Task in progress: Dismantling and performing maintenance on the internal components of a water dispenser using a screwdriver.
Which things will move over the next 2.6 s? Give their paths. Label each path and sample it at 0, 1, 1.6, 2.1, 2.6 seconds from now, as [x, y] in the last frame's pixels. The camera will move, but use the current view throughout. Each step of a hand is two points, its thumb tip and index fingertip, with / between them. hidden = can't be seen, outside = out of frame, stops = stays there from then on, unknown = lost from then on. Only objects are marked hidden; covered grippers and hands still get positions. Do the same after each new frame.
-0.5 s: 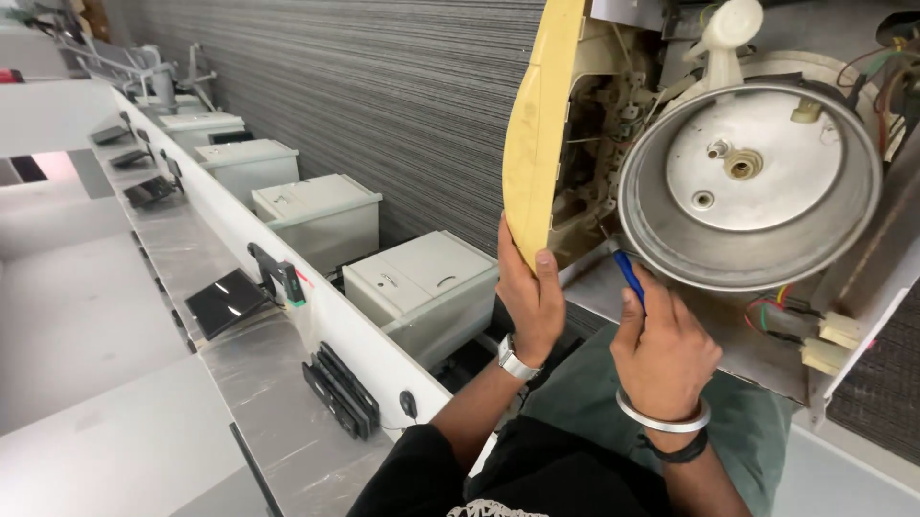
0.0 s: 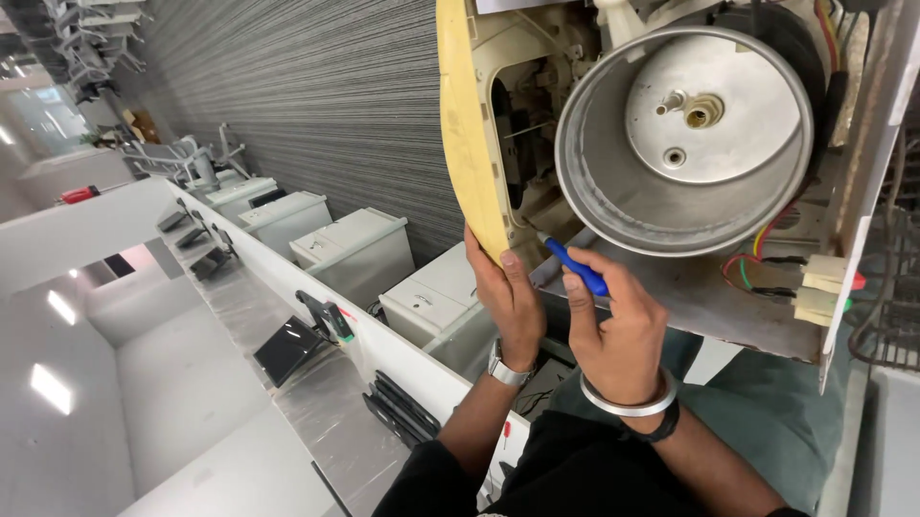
blue-handled screwdriver: [571, 263] [637, 366] outside outside [527, 289]
left hand: [506, 249]/[470, 217] [520, 249]/[470, 223] [506, 222]/[455, 203] [502, 195]/[453, 183] [415, 168]/[398, 163]
right hand: [570, 273]/[580, 252] [652, 380]/[670, 362] outside outside [521, 250]/[511, 253]

